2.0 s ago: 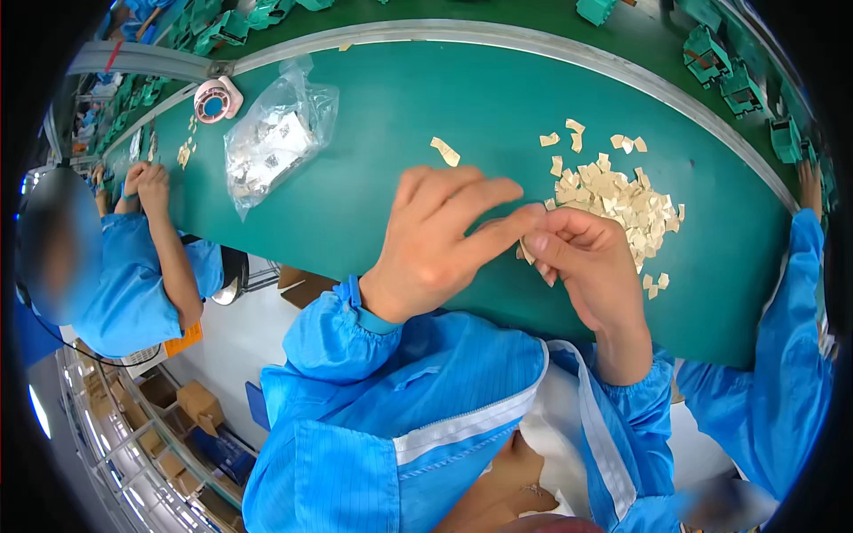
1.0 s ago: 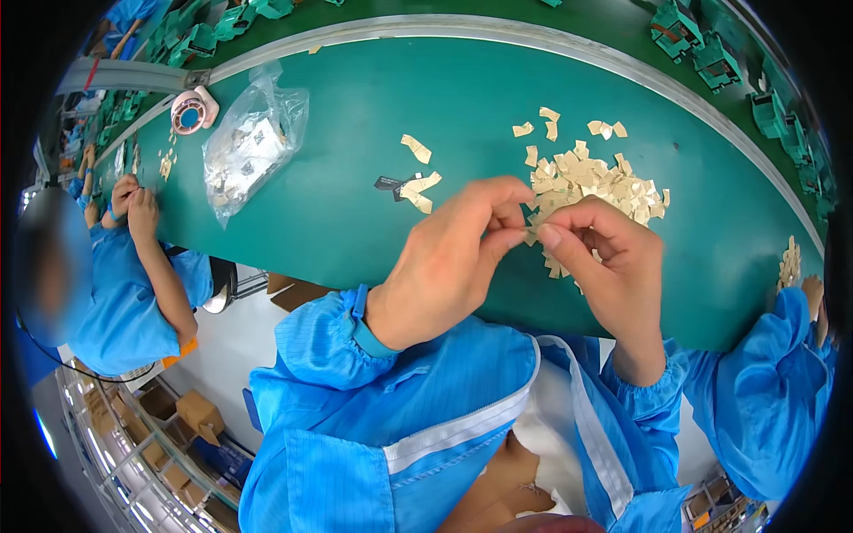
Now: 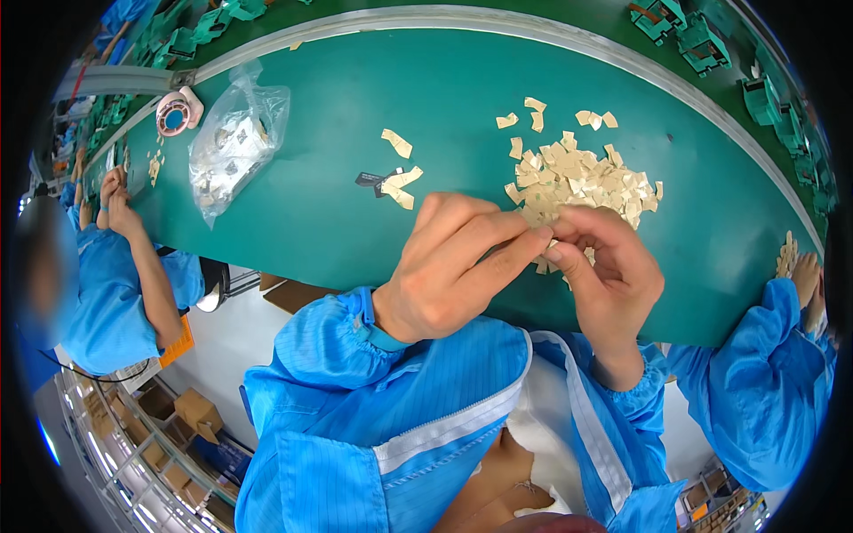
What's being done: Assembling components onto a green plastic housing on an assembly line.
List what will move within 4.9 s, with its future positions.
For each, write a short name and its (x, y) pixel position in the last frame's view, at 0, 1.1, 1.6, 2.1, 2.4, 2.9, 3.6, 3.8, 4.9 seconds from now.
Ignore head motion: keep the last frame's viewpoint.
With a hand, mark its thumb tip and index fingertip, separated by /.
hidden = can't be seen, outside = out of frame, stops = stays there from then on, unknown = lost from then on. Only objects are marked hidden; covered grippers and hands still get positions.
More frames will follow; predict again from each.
left hand: (503, 252)/(536, 230) (527, 247)/(537, 237) (519, 233)/(528, 221) (532, 246)/(544, 235) (529, 244)/(544, 234) (515, 225)/(524, 215) (537, 245)/(541, 229) (541, 254)/(544, 237) (533, 219)/(542, 212)
right hand: (549, 237)/(561, 225) (557, 255)/(562, 246) (571, 247)/(586, 240) (563, 245)/(571, 230) (564, 246)/(572, 236) (586, 262)/(601, 251) (584, 245)/(588, 226) (573, 263)/(569, 243) (666, 202)/(697, 172)

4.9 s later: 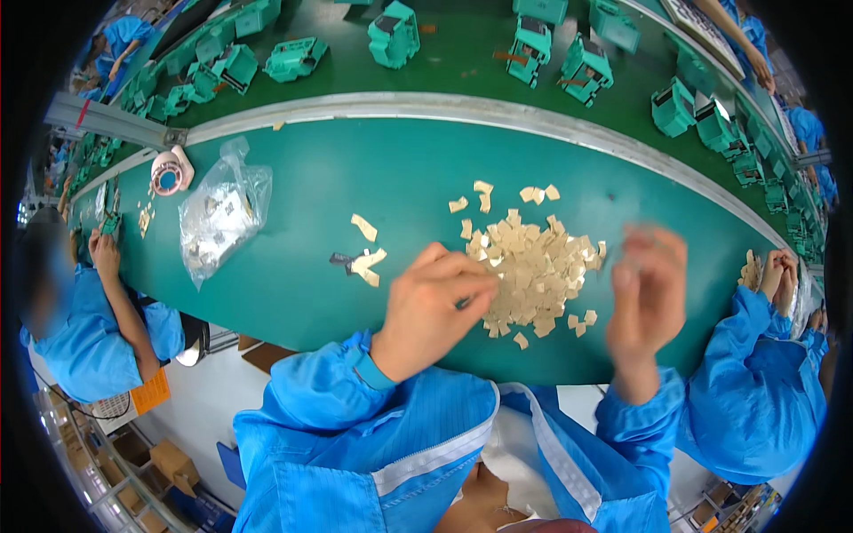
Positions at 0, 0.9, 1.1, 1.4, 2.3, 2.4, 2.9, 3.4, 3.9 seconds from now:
black adhesive flex strip with cream backing: hidden (505, 166) (576, 169) (579, 187) (527, 311) (523, 306) (519, 302) (518, 301) (491, 321)
green plastic housing: (585, 69) (515, 282) (480, 280) (472, 284) (426, 281) (425, 282) (422, 283) (428, 284) (427, 288)
left hand: (483, 290)/(491, 283) (513, 355)/(497, 202) (507, 353)/(453, 209) (474, 320)/(445, 213) (468, 307)/(379, 208) (470, 309)/(379, 210) (466, 309)/(375, 212) (472, 316)/(382, 216) (463, 329)/(394, 215)
right hand: (599, 264)/(623, 234) (547, 229)/(526, 172) (559, 227)/(573, 177) (516, 299)/(589, 196) (513, 319)/(535, 299) (508, 315)/(528, 298) (497, 313)/(520, 297) (494, 313)/(518, 290) (542, 302)/(529, 272)

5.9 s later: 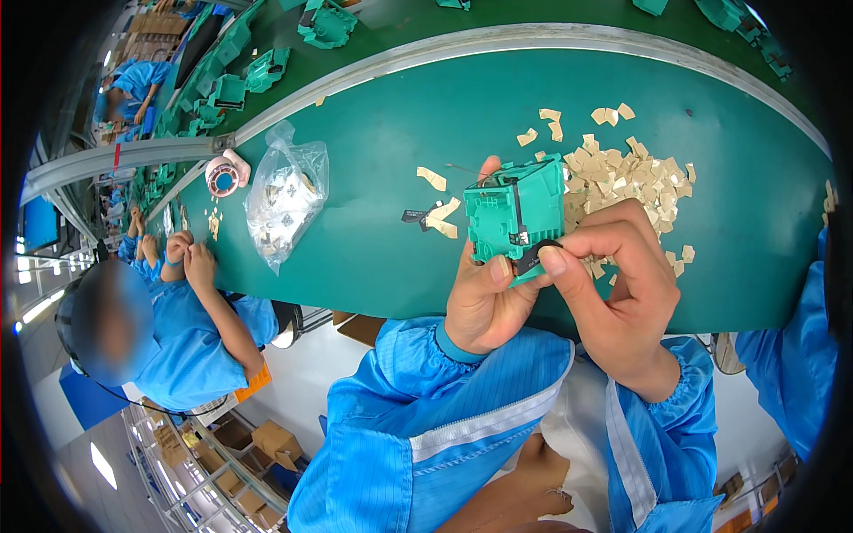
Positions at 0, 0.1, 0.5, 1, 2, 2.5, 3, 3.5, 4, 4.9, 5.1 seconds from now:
green plastic housing: (514, 216) (515, 216) (511, 221) (519, 218) outside outside stops
black adhesive flex strip with cream backing: (432, 177) (432, 177) (432, 177) (432, 177) (432, 177) (453, 195) (544, 258) (569, 255) (577, 271) (595, 255) (599, 251)
left hand: (501, 261)/(490, 167) (505, 263)/(495, 166) (496, 272)/(484, 164) (501, 263)/(491, 166) (424, 197)/(413, 175) (441, 200)/(440, 185) (511, 250)/(531, 235) (542, 271)/(557, 259) (554, 273)/(567, 262) (580, 266)/(588, 252) (579, 265)/(588, 260)

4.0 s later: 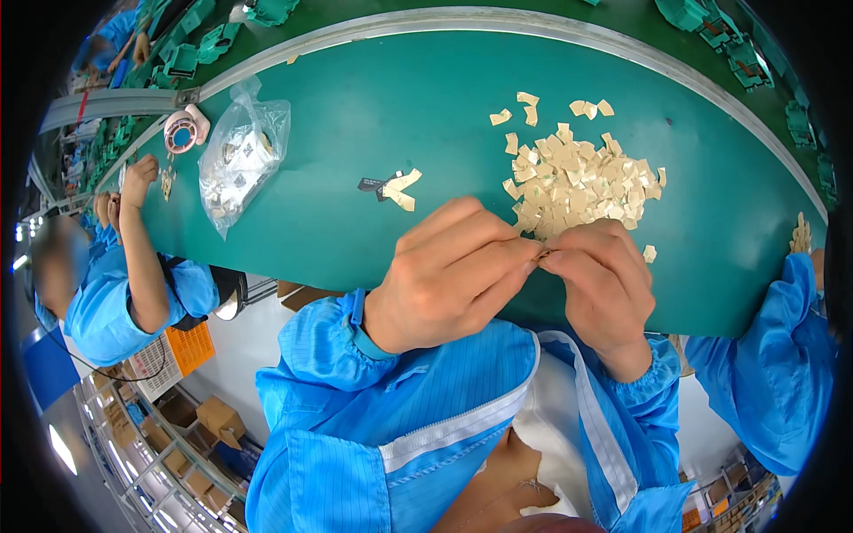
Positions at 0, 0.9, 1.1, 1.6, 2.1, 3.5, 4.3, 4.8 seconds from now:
black adhesive flex strip with cream backing: (542, 255) (562, 241) (566, 237) (549, 256) hidden (625, 227) (586, 252) (584, 254)
green plastic housing: (682, 12) (682, 12) (682, 12) (682, 12) (682, 12) (504, 221) (500, 250) (504, 251)
left hand: (516, 255)/(533, 244) (544, 251)/(553, 237) (544, 249)/(552, 245) (531, 251)/(536, 258) (543, 213)/(545, 204) (515, 234)/(497, 112) (517, 254)/(520, 164) (521, 252)/(524, 170)
right hand: (551, 270)/(551, 250) (574, 263)/(576, 241) (573, 262)/(580, 243) (568, 270)/(571, 260) unknown

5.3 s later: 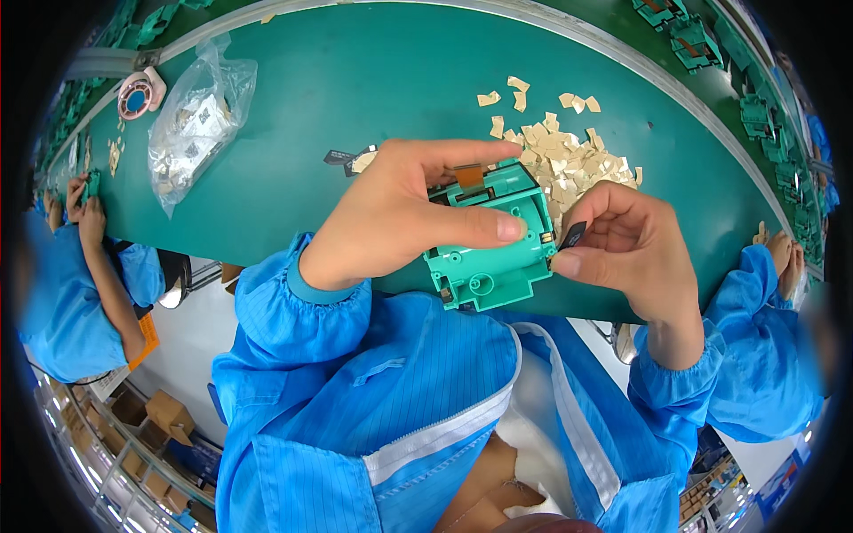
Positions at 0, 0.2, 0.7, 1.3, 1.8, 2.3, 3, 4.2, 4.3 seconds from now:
black adhesive flex strip with cream backing: (572, 236) (564, 251) (562, 244) (513, 260) (507, 256) (505, 250) (508, 252) (511, 236) (510, 235)
green plastic housing: (489, 236) (483, 242) (508, 217) (491, 201) (485, 196) stops
left hand: (510, 232)/(516, 158) (505, 244)/(525, 159) (528, 264)/(522, 95) (515, 239)/(517, 108) (511, 225)/(506, 105) (501, 224)/(504, 107) (505, 228)/(514, 117) (498, 213)/(510, 106) (497, 213)/(509, 106)
right hand: (561, 258)/(573, 229) (559, 261)/(560, 238) (554, 257)/(554, 244) (553, 279)/(538, 256) (516, 273)/(544, 244) (520, 247)/(540, 232) (525, 250)/(547, 238) (581, 208)/(579, 187) (578, 212)/(569, 196)

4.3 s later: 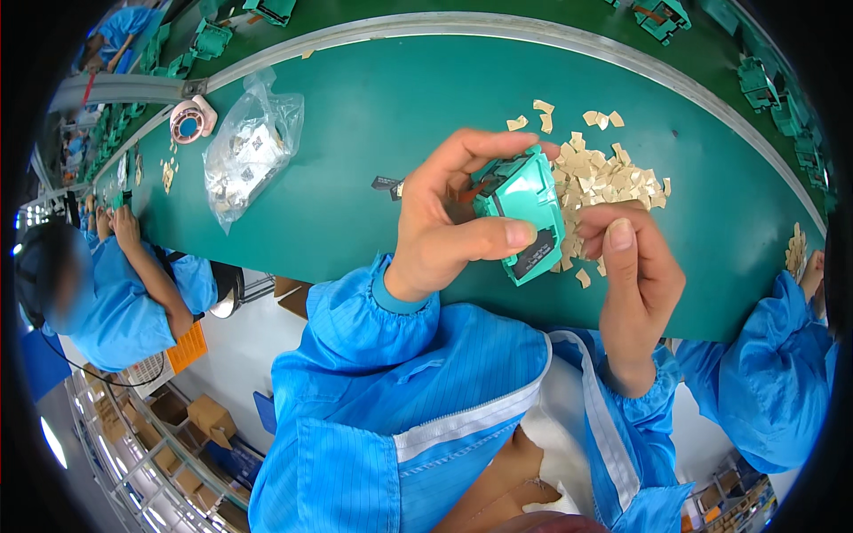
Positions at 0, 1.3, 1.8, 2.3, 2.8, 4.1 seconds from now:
green plastic housing: (520, 213) (525, 207) (500, 164) outside outside hidden
black adhesive flex strip with cream backing: (382, 183) (382, 183) (384, 184) (385, 186) (386, 187) (452, 218)
left hand: (520, 233)/(530, 133) (535, 224)/(534, 132) (538, 162)/(513, 52) outside (401, 199)/(393, 182) (442, 226)/(438, 175)
right hand: (597, 228)/(590, 213) (537, 284)/(553, 242) (609, 194)/(587, 189) (660, 154)/(651, 143) (610, 198)/(607, 200) (482, 222)/(484, 201)

